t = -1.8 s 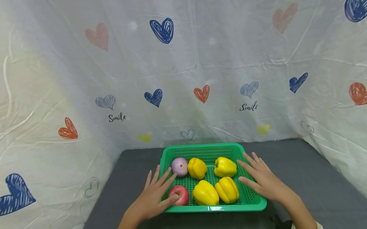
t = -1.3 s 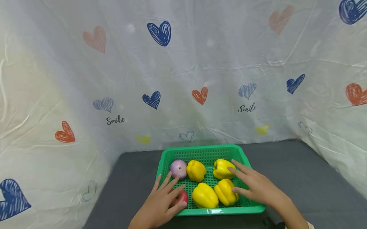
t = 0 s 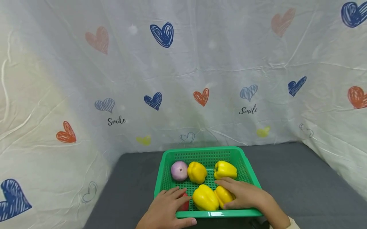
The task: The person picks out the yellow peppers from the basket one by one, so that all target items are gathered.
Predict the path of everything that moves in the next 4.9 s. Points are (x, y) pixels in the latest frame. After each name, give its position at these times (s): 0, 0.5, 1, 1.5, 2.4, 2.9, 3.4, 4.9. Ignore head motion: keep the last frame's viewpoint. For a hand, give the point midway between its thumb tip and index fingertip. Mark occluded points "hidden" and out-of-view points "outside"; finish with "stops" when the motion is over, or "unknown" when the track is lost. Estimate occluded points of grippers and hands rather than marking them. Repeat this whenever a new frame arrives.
yellow bell pepper: (226, 196) (227, 197) (227, 197) (230, 195) (233, 189) (234, 181) (238, 171) (258, 161)
right hand: (216, 195) (218, 199) (220, 200) (224, 197) (227, 189) (228, 180) (235, 174) (257, 162)

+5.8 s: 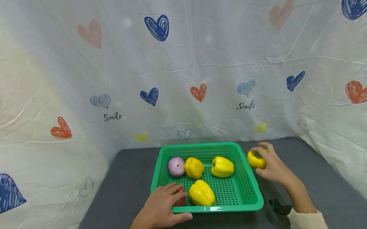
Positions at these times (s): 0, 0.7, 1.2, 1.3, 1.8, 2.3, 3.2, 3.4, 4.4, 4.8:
yellow bell pepper: (258, 159) (256, 164) (256, 165) stops
yellow bell pepper: (202, 193) (202, 193) (202, 193) (202, 193) (202, 193) (202, 193) (202, 193) (202, 193) (213, 186) (214, 187)
right hand: (253, 161) (250, 167) (250, 168) (250, 168) (250, 169) (255, 164) (220, 185) (211, 189) (212, 184) (213, 188)

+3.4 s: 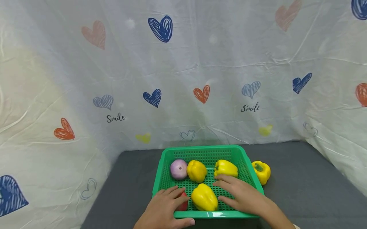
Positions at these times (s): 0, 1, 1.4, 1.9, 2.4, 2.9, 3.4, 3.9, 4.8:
yellow bell pepper: (204, 198) (217, 190) (217, 191) (224, 198) (226, 198) (225, 197) (224, 197) (225, 197) (234, 189)
right hand: (214, 193) (215, 188) (216, 192) (219, 198) (219, 199) (217, 197) (217, 197) (216, 197) (226, 187)

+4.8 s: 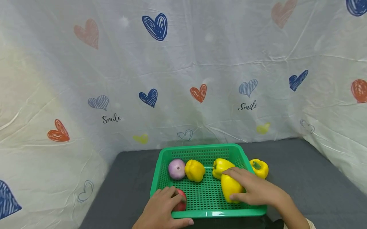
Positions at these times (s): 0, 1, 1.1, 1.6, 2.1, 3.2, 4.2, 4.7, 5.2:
yellow bell pepper: (232, 188) (243, 183) (244, 182) (252, 178) (261, 173) (275, 167) (283, 166) (282, 167) (281, 169)
right hand: (224, 186) (237, 181) (238, 180) (246, 175) (253, 170) (268, 165) (277, 164) stops

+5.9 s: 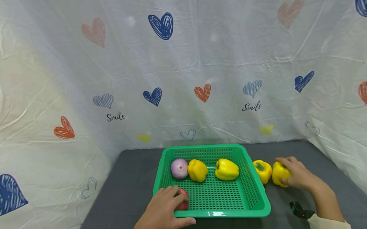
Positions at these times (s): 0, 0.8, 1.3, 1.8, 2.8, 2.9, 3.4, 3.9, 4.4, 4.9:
yellow bell pepper: (282, 174) (281, 174) (266, 158) stops
right hand: (277, 171) (275, 169) (268, 158) (241, 152) (221, 160) (220, 162) (218, 172) (215, 176) (217, 174) (218, 175)

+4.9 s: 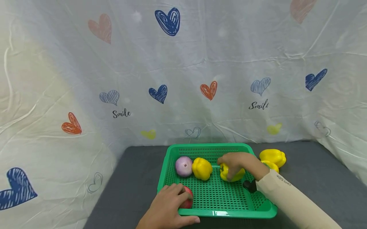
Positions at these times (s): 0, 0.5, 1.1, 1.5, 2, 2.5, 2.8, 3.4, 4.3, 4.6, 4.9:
yellow bell pepper: (232, 172) (233, 175) (233, 176) (233, 173) (234, 170) (246, 170) (251, 169) (264, 167) (284, 167) (292, 166) (296, 167)
right hand: (223, 174) (223, 177) (222, 178) (223, 175) (226, 172) (236, 171) (242, 170) (254, 165) (275, 165) (283, 164) (287, 165)

